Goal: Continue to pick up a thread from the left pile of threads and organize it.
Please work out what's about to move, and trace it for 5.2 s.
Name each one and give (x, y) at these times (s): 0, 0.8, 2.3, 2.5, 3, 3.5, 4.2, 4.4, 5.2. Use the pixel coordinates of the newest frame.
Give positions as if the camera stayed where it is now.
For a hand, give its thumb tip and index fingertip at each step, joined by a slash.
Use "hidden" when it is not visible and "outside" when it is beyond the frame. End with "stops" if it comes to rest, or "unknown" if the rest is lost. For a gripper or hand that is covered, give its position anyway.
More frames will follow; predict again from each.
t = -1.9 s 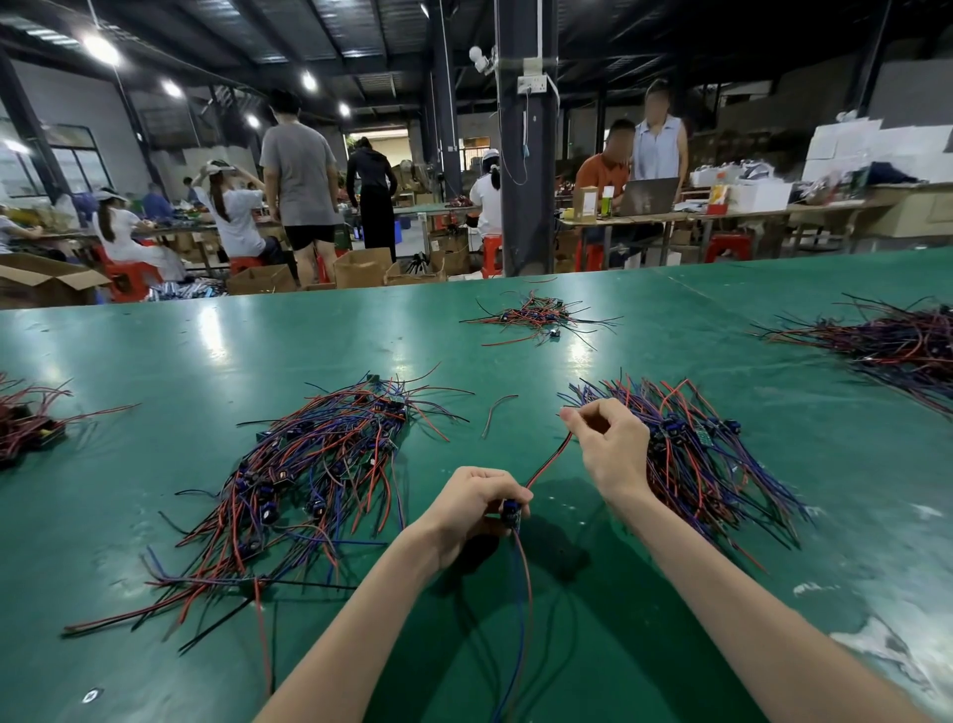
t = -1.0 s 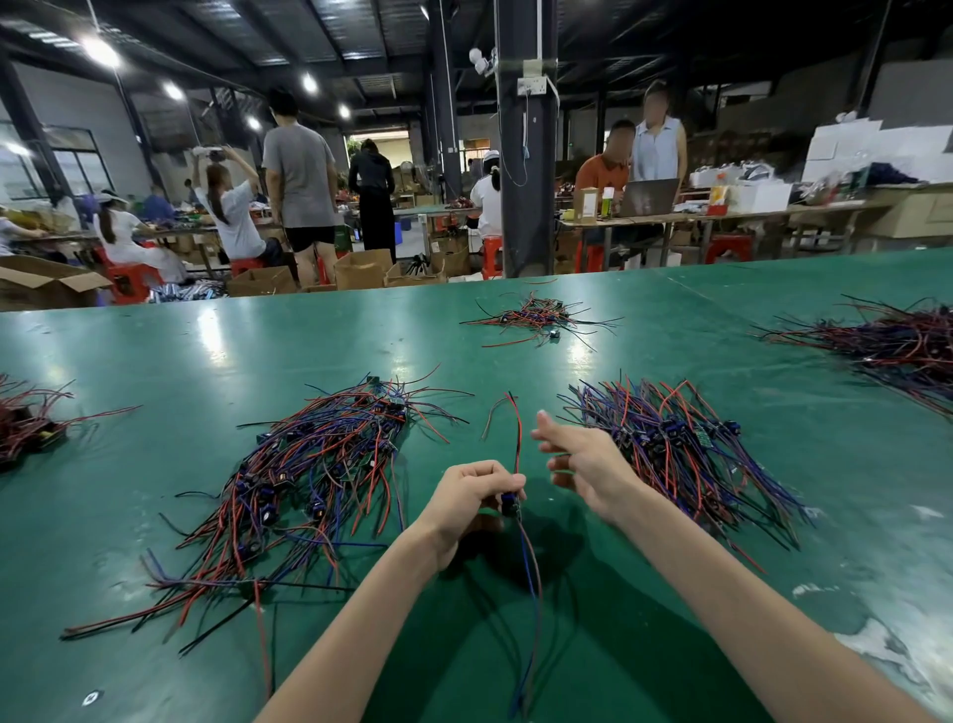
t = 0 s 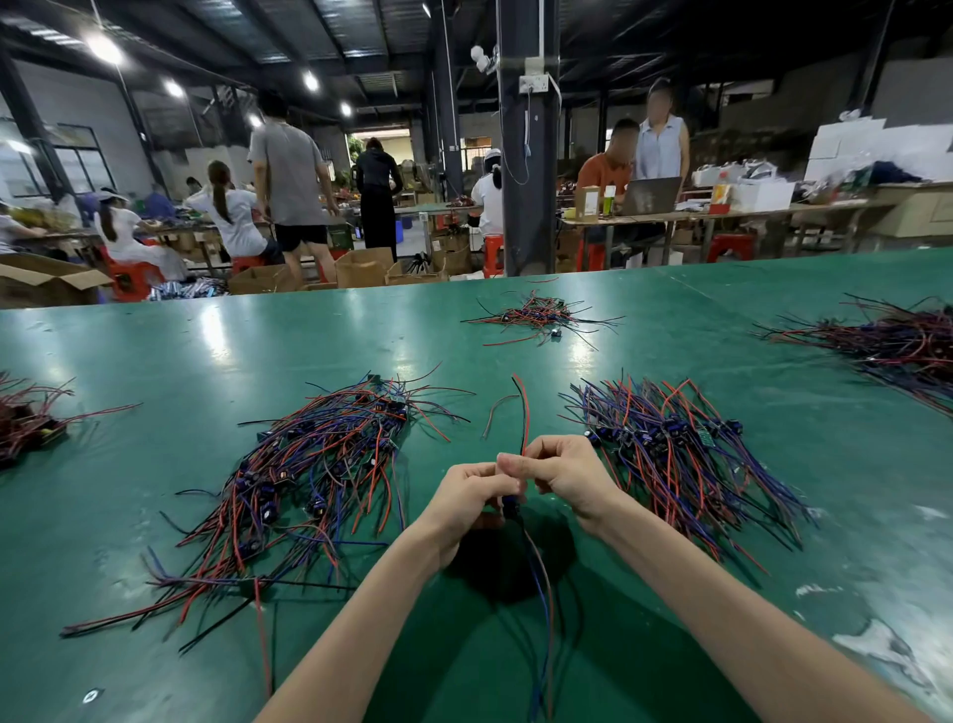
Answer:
left hand: (520, 487)/(528, 489) (540, 500)/(517, 511) (538, 499)/(516, 512) (541, 501)/(527, 514) (534, 495)/(533, 511) (534, 497)/(529, 513) stops
right hand: (494, 461)/(527, 469) (552, 421)/(577, 436) (573, 409)/(573, 429) (572, 410)/(569, 431) (568, 409)/(562, 422) (566, 412)/(567, 420) (556, 424)/(559, 421) (557, 428)/(558, 423) (564, 413)/(573, 413)

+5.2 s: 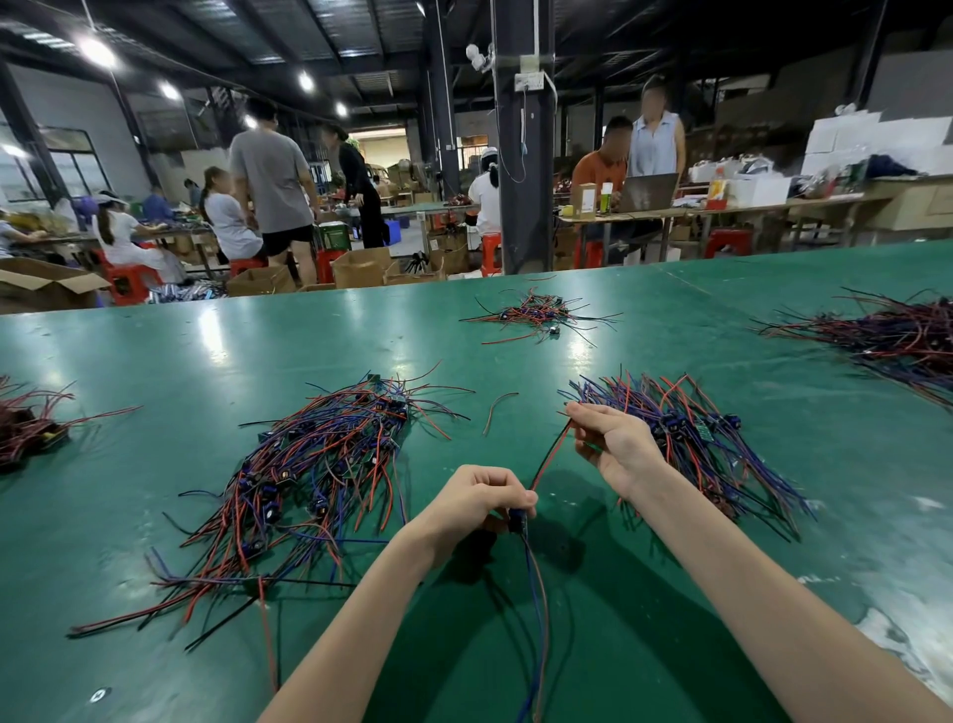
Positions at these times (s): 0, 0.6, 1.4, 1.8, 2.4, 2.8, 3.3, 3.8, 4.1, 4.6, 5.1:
red and blue wire assembly with connector: (517, 519) (518, 521) (550, 553) (548, 552) (494, 479) (474, 469) (487, 450) stops
left hand: (538, 498)/(527, 509) (540, 501)/(528, 513) (568, 540)/(556, 545) (567, 538)/(554, 543) (503, 454)/(502, 471) (479, 441)/(484, 456) (508, 455)/(509, 457) (506, 467)/(503, 458) (506, 456)/(506, 454) stops
right hand: (563, 410)/(572, 410) (562, 414)/(569, 414) (525, 438)/(534, 443) (526, 436)/(537, 443) (514, 437)/(510, 457) (485, 484)/(492, 488) (493, 475)/(497, 476) (493, 487)/(488, 485) stops

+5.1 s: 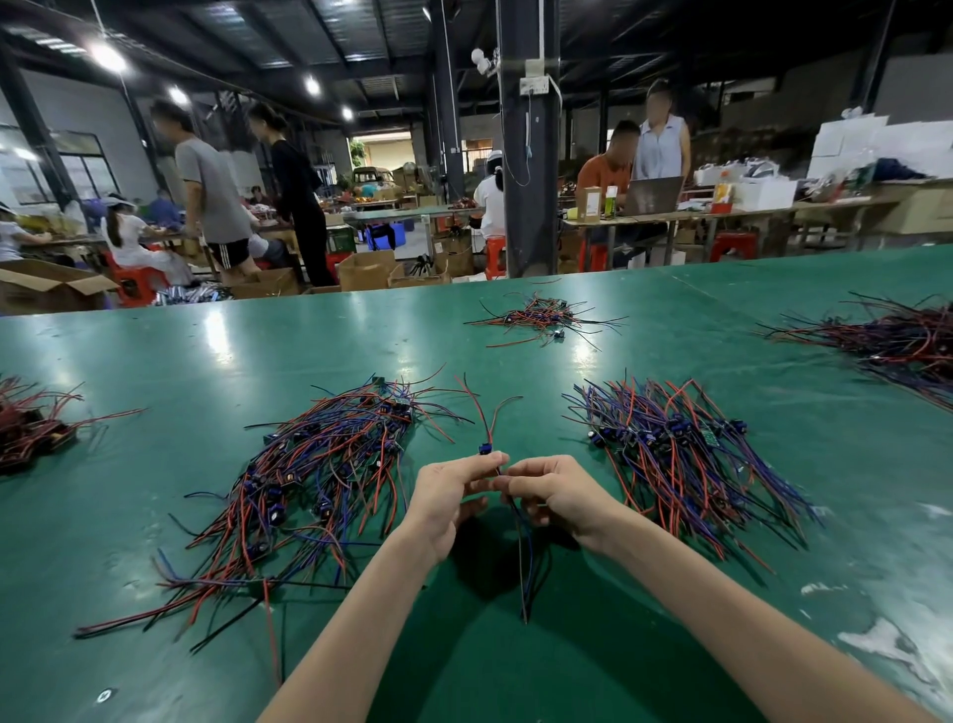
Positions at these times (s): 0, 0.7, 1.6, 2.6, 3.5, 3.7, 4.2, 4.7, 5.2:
red and blue wire assembly with connector: (485, 450) (491, 448) (484, 453) (418, 435) (412, 435) (405, 434) (405, 434) (404, 433) (443, 435)
left hand: (502, 458)/(511, 462) (509, 462)/(514, 458) (510, 469)/(505, 464) (445, 441)/(437, 434) (437, 436)/(429, 431) (431, 433)/(423, 429) (431, 432)/(421, 429) (429, 433)/(420, 430) (470, 445)/(462, 446)
right hand: (495, 488)/(494, 486) (494, 487)/(493, 487) (490, 501)/(485, 503) (466, 522)/(479, 528) (473, 523)/(478, 524) (472, 527)/(470, 522) (471, 527)/(464, 520) (475, 527)/(465, 521) (473, 475)/(481, 507)

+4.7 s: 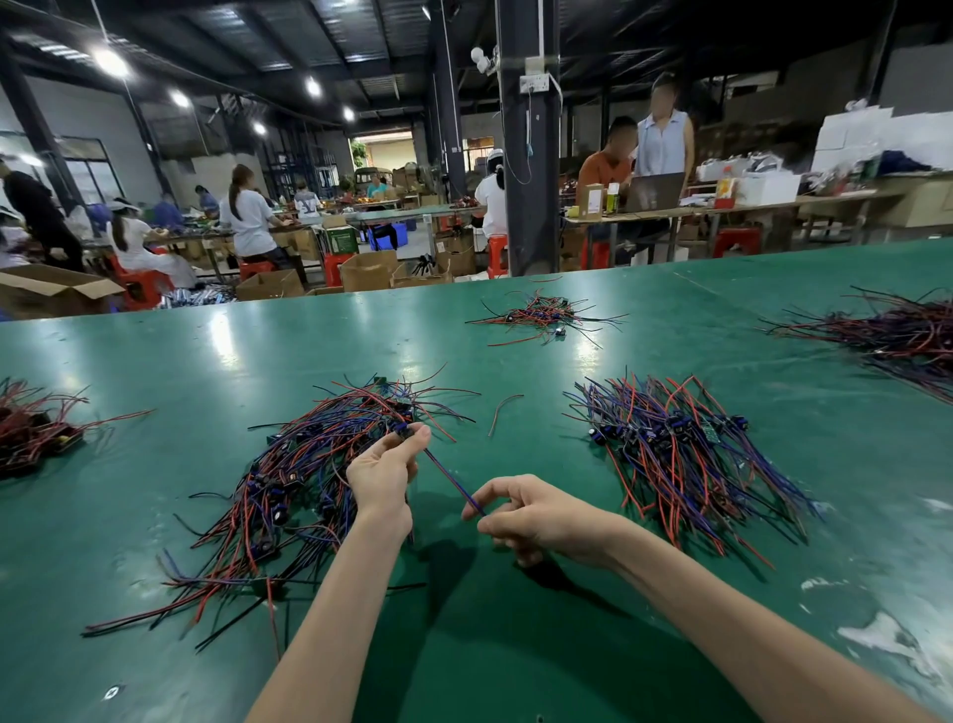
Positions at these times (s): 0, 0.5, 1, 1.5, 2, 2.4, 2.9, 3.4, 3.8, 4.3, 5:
red and blue wire assembly with connector: (405, 432) (444, 434) (481, 452) (471, 450) (438, 440) (416, 437) (408, 436) (402, 435) (429, 434) (474, 452) (466, 452)
left hand: (431, 432)/(421, 430) (471, 444)/(464, 445) (503, 468)/(501, 462) (495, 463)/(492, 457) (464, 444)/(458, 442) (442, 439)/(435, 438) (432, 436)/(424, 436) (426, 431)/(417, 435) (456, 442)/(449, 442) (501, 466)/(496, 463) (491, 460)/(483, 461)
right hand: (476, 525)/(467, 519) (474, 473)/(482, 505) (487, 492)/(483, 493) (486, 499)/(494, 496) (478, 505)/(480, 508) (472, 510)/(478, 515) (472, 517)/(468, 523) (471, 510)/(463, 516) (462, 496)/(475, 521) (481, 487)/(479, 495) (483, 493)/(480, 502)

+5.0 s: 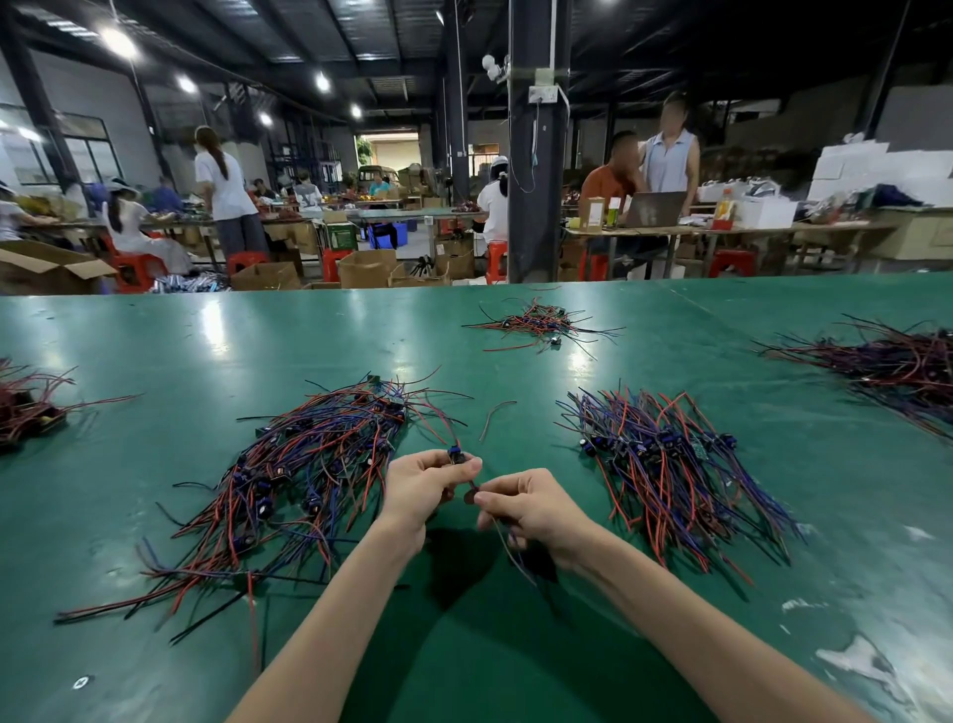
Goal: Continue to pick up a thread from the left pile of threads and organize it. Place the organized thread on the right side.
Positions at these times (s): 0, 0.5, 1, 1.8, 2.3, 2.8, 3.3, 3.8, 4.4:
red and blue wire assembly with connector: (457, 455) (399, 440) (408, 438) (523, 406) hidden hidden hidden hidden hidden
red and blue wire assembly with connector: hidden hidden hidden hidden hidden hidden (519, 510) (501, 495) (486, 484)
left hand: (482, 464)/(473, 464) (424, 439)/(412, 445) (430, 435)/(416, 444) (462, 425)/(478, 445) (398, 477)/(394, 465) (389, 462)/(398, 457) (475, 472)/(484, 454) (462, 474)/(464, 482) (480, 469)/(484, 488)
right hand: (471, 497)/(468, 506) (460, 523)/(453, 534) (463, 531)/(445, 538) (525, 440)/(521, 454) (653, 455)/(663, 457) (652, 442)/(665, 441) (597, 430)/(589, 435) (498, 475)/(517, 498) (488, 492)/(493, 487)

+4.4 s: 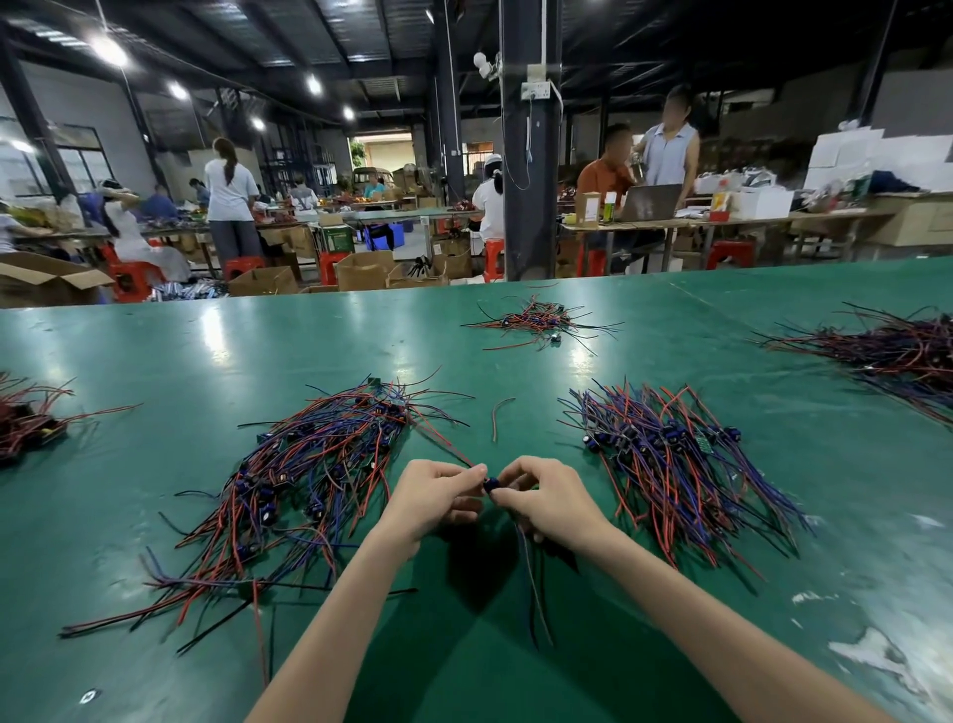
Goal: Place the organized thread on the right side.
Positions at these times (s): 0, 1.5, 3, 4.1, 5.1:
red and blue wire assembly with connector: (490, 484) (502, 512) (532, 555) (512, 513) (513, 528)
left hand: (484, 470)/(488, 489) (518, 497)/(525, 505) (550, 541)/(549, 552) (524, 494)/(524, 502) (534, 514)/(531, 526)
right hand: (492, 492)/(497, 487) (500, 471)/(491, 487) (582, 411)/(594, 420) (498, 465)/(526, 470) (539, 429)/(564, 451)

